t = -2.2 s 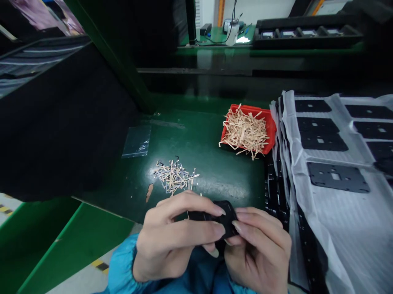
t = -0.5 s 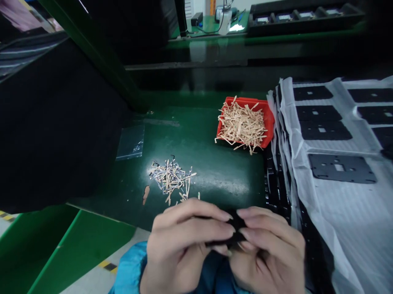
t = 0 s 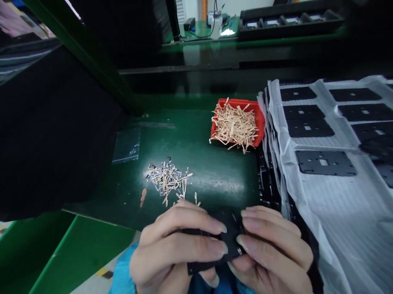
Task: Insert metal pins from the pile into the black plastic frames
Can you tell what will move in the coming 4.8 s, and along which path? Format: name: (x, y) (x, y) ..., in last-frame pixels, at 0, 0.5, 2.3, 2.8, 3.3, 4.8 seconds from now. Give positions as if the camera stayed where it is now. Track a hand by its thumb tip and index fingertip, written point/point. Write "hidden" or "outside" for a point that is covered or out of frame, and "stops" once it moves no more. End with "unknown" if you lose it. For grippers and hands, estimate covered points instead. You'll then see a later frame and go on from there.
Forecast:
black plastic frame: (216, 240) (201, 232) (185, 252) (193, 250) (187, 241) (201, 104)
left hand: (286, 267)/(274, 251) (259, 231)/(262, 231) (253, 272)/(251, 256) (245, 242)/(255, 248) (237, 218)/(244, 221) (240, 188)/(254, 182)
right hand: (292, 249)/(293, 246) (273, 228)/(272, 235) unknown

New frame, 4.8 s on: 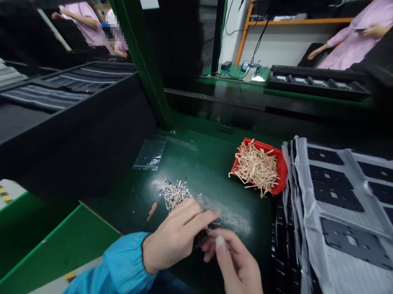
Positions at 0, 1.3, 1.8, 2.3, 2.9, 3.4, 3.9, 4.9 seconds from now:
black plastic frame: outside outside outside outside (252, 169) (198, 231) (204, 235) (217, 257)
thin dark metal pin strip: (212, 228) (150, 183) (208, 256) (220, 239) (214, 267) hidden hidden hidden
left hand: (255, 218)/(271, 218) (177, 172)/(219, 156) (270, 293)/(274, 190) outside (329, 187)/(317, 201) (259, 236)/(258, 241) (262, 251)/(273, 254) (262, 239)/(256, 275)

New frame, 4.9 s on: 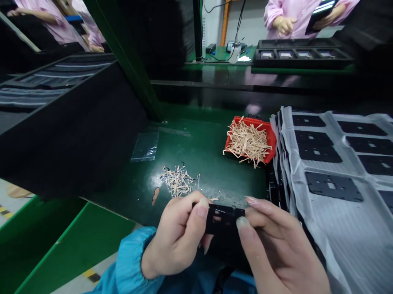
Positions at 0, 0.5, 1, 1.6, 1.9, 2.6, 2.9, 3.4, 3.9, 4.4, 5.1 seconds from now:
black plastic frame: (222, 222) (225, 222) (222, 212) (227, 212) (227, 211) (226, 209) (227, 209) (227, 207) (228, 206) (230, 210) (230, 212)
left hand: (260, 199)/(259, 230) (266, 203)/(271, 226) (262, 188)/(267, 207) (267, 186)/(268, 207) (263, 186)/(276, 196) (270, 186)/(273, 205) (269, 187)/(277, 204) (273, 188)/(280, 200) (272, 188)/(284, 204) (270, 190)/(286, 198) (272, 190)/(279, 207)
right hand: (295, 218)/(300, 202) (301, 219)/(305, 207) (291, 213)/(297, 200) (294, 211)/(308, 202) (296, 211)/(308, 199) (296, 211)/(304, 201) (295, 210)/(305, 199) (299, 211)/(306, 200) (298, 210)/(305, 200) (302, 212)/(307, 202) (300, 213)/(308, 205)

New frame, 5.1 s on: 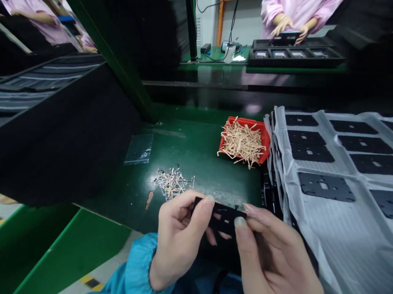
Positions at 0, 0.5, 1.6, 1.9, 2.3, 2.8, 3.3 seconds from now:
black plastic frame: (221, 219) (221, 215) (210, 214) (213, 217) (214, 215) (211, 215) (210, 212)
left hand: (264, 194)/(271, 212) (267, 193)/(272, 213) (273, 203)/(263, 212) (267, 202)/(267, 212) (271, 204)/(272, 212) (260, 200)/(261, 206) (279, 208)/(261, 210)
right hand: (292, 217)/(299, 210) (289, 216)/(295, 207) (283, 220)/(291, 211) (284, 217)/(286, 206) (286, 216)/(281, 215) (284, 217)/(293, 202) (286, 219)/(297, 209)

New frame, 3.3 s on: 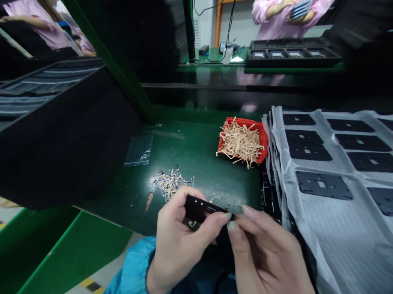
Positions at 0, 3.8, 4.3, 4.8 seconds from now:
black plastic frame: hidden (190, 124) (209, 118) (209, 118)
left hand: (277, 208)/(259, 210) (264, 115)/(260, 112) (242, 180)/(249, 185) (248, 178)/(249, 188)
right hand: (284, 218)/(295, 209) (284, 205)/(279, 209) unknown

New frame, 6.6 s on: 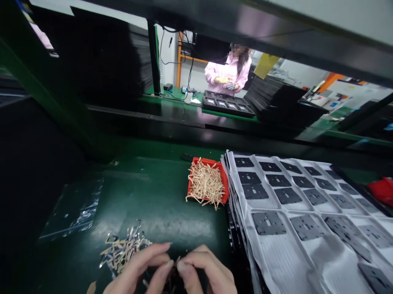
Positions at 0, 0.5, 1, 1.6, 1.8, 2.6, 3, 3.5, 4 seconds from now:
black plastic frame: (268, 223) (268, 223) (275, 229) outside outside outside outside (145, 293) outside

